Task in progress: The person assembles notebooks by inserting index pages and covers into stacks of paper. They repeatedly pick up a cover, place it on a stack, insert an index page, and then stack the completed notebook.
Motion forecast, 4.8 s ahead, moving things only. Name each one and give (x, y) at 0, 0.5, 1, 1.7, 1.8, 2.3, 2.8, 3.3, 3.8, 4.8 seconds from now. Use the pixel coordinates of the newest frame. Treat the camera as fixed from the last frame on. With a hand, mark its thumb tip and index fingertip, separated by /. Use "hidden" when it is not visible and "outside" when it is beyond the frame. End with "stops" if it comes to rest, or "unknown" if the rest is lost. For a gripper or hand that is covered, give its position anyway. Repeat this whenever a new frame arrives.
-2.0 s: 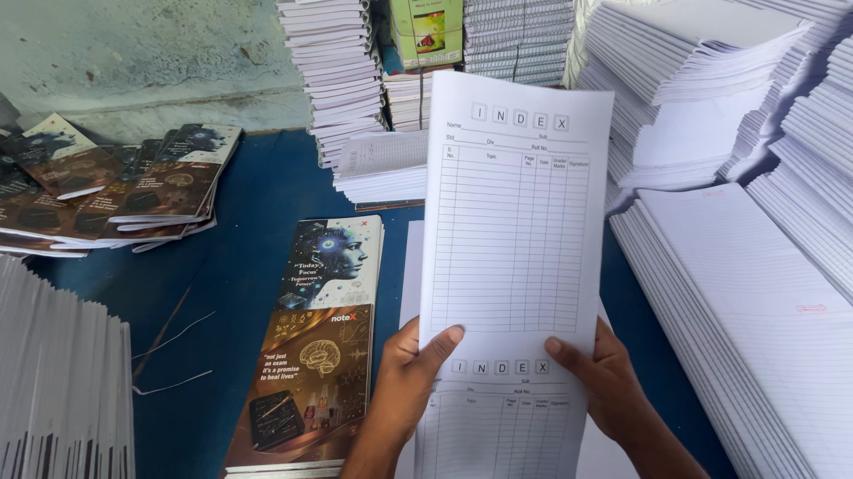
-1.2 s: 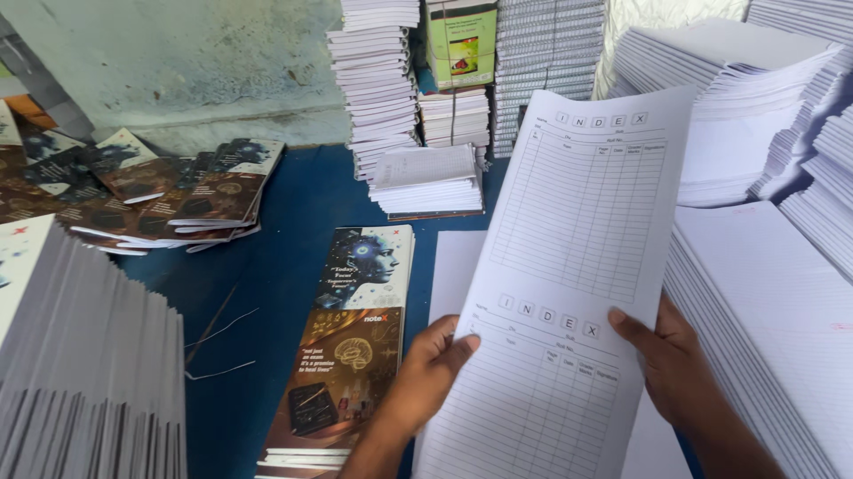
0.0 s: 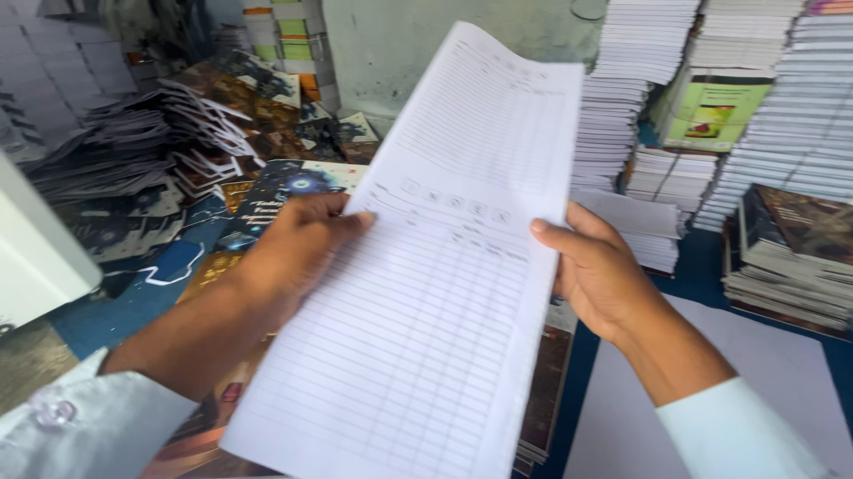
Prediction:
paper bundle with index page: (437, 246) (305, 238) (472, 238) (712, 340) (717, 356) (716, 406) (687, 453) (690, 459) (697, 456) (749, 458)
printed noteX notebook cover: (553, 353) (553, 353) (553, 353) (553, 353) (553, 353) (553, 353) (553, 353) (553, 353) (553, 353) (668, 356)
left hand: (372, 216)/(383, 219) (231, 220)/(252, 226) (415, 205)/(425, 207) (639, 315)/(645, 317) (638, 343)/(640, 344) (645, 406)/(649, 404) (628, 455)/(626, 458) (628, 465)/(624, 466) (574, 432)/(525, 384) (593, 412)/(584, 411)
right hand: (536, 221)/(520, 199) (389, 235)/(386, 212) (563, 249)/(551, 222) (816, 381)/(792, 354) (813, 408)/(791, 379) (774, 440)/(781, 431) outside outside outside outside

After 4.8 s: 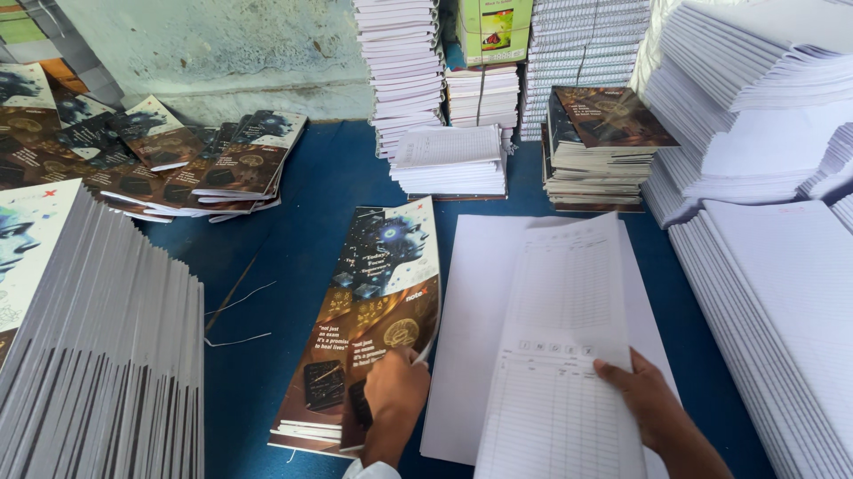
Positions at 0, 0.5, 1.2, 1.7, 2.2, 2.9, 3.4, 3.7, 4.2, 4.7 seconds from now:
paper bundle with index page: (562, 350) (621, 333) (664, 310) (628, 332) (615, 353) (607, 301) hidden hidden hidden hidden
printed noteX notebook cover: (393, 313) (469, 332) (469, 334) (510, 316) (528, 333) (509, 317) (495, 313) stops
left hand: (423, 364)/(418, 365) (491, 385)/(476, 400) (495, 395)/(478, 408) (529, 394)/(516, 408) (559, 451)/(554, 457) (447, 337)/(464, 339) (443, 331)/(461, 330) stops
right hand: (598, 365)/(604, 358) (662, 346)/(665, 344) (711, 332)/(717, 321) (663, 341)/(665, 331) (608, 368)/(602, 358) (598, 356)/(586, 335) (589, 371)/(579, 340) (592, 367)/(581, 339) (592, 363)/(580, 342) (591, 371)/(578, 343)

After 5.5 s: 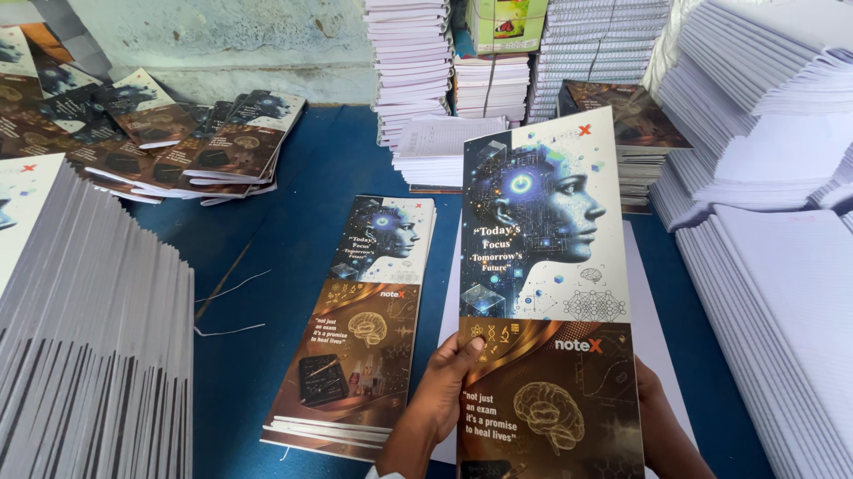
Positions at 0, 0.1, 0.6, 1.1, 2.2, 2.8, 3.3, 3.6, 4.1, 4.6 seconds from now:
printed noteX notebook cover: (546, 317) (546, 317) (555, 311) (575, 329) (349, 283) outside outside outside outside outside
left hand: (483, 339)/(488, 340) (487, 344)/(489, 342) (494, 340)/(497, 336) (513, 349)/(516, 340) (224, 332)/(245, 293) outside outside outside outside outside
right hand: (596, 382)/(589, 350) (599, 381)/(590, 354) (672, 328)/(623, 329) (629, 330)/(622, 313) (438, 262)/(440, 220) outside outside outside outside outside

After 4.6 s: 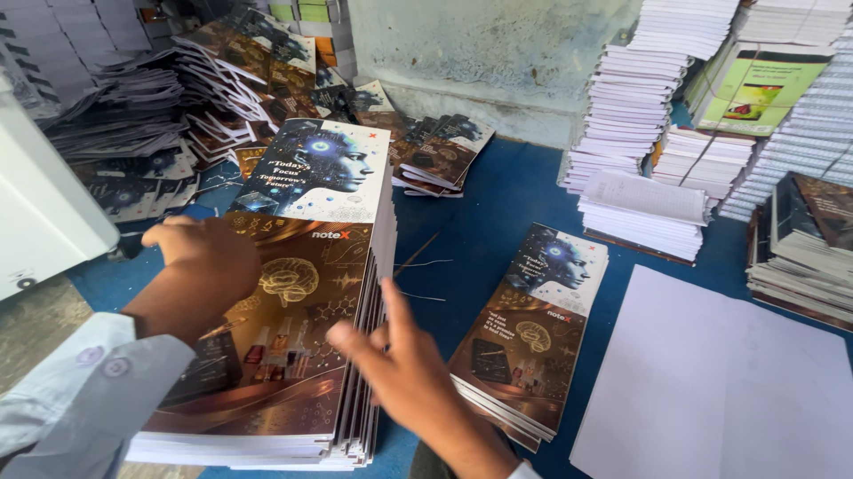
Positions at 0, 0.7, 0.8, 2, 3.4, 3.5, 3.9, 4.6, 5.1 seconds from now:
large white index sheet: (720, 386) (720, 386) (720, 386) (720, 386) (769, 438) (769, 439) (771, 439) (777, 442) (765, 445)
left hand: (239, 270)/(223, 252) (591, 263)/(609, 207) (625, 276)/(649, 215) (620, 436)/(606, 419) (672, 449)/(657, 456) (670, 450)/(654, 453) (680, 441)/(650, 440) (696, 426)/(643, 414) (649, 426)/(634, 407)
right hand: (339, 330)/(392, 282) (655, 345)/(676, 331) (682, 365)/(707, 353) outside outside outside outside outside outside

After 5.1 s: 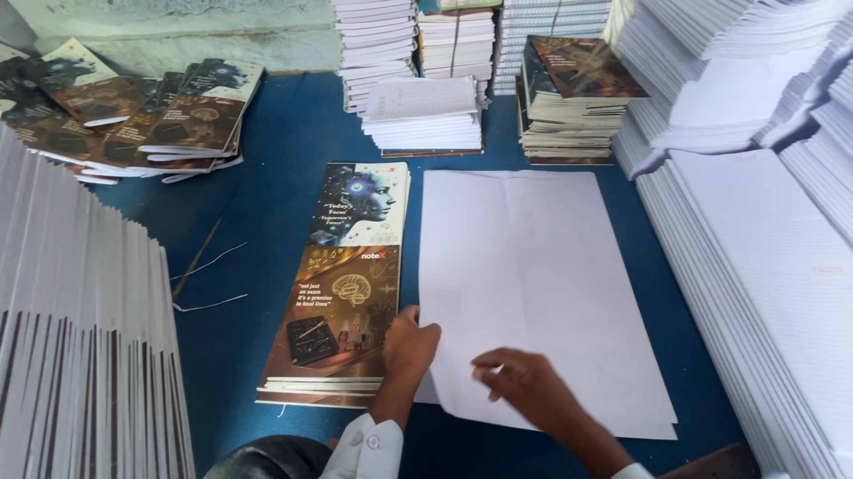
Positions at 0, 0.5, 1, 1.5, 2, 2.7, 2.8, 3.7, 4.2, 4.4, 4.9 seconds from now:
folded bundle of ruled paper: (773, 266) (773, 266) (773, 266) (773, 266) (815, 258) (815, 281) (811, 283) (779, 297) (759, 304) (758, 304) (735, 289)
right hand: (478, 373)/(478, 368) (601, 307)/(605, 301) (740, 309)/(781, 297) (772, 337)/(785, 312) (781, 332)/(794, 309) (792, 336)/(829, 340) (805, 341)/(852, 340) (793, 350)/(847, 371) (788, 356)/(824, 387) (808, 340)/(824, 366) (792, 312)/(802, 298)

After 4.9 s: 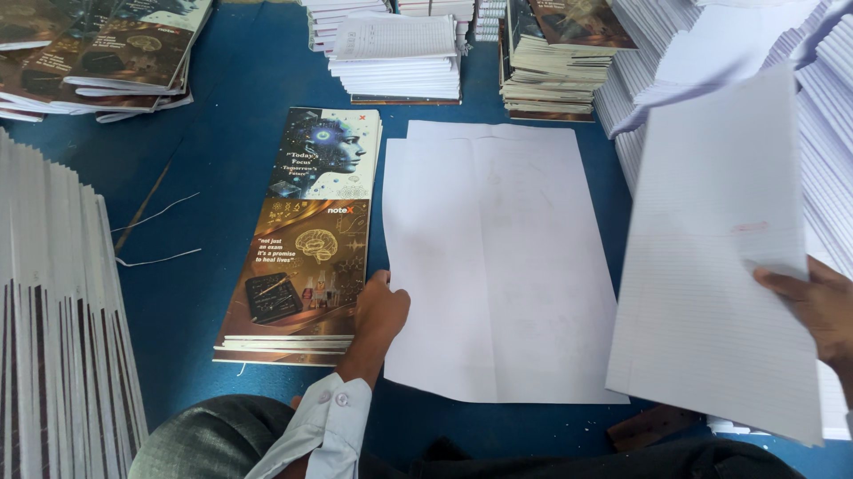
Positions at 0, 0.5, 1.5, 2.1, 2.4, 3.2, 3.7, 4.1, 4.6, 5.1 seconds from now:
large white index sheet: (489, 263) (472, 266) (450, 264) (455, 263) (494, 258) (522, 266) (521, 256) (534, 219) (521, 220) (519, 221)
folded bundle of ruled paper: (716, 253) (582, 254) (530, 265) (532, 270) (551, 277) (577, 279) (581, 241) hidden hidden hidden
left hand: (399, 293)/(384, 272) (389, 288)/(377, 267) (415, 275)/(410, 250) (439, 275)/(439, 250) (506, 279)/(505, 254) (471, 257)/(473, 252) (457, 261)/(466, 262) (468, 223)/(471, 220) (468, 232)/(470, 217) (453, 205)/(459, 216)
right hand: (756, 278)/(766, 264) (617, 261)/(623, 251) (560, 272)/(567, 260) (560, 278)/(567, 270) (561, 283)/(568, 278) (552, 283)/(550, 282) (555, 272)/(549, 269) (567, 257)/(558, 248) (567, 263)/(552, 256) (563, 266)/(552, 254)

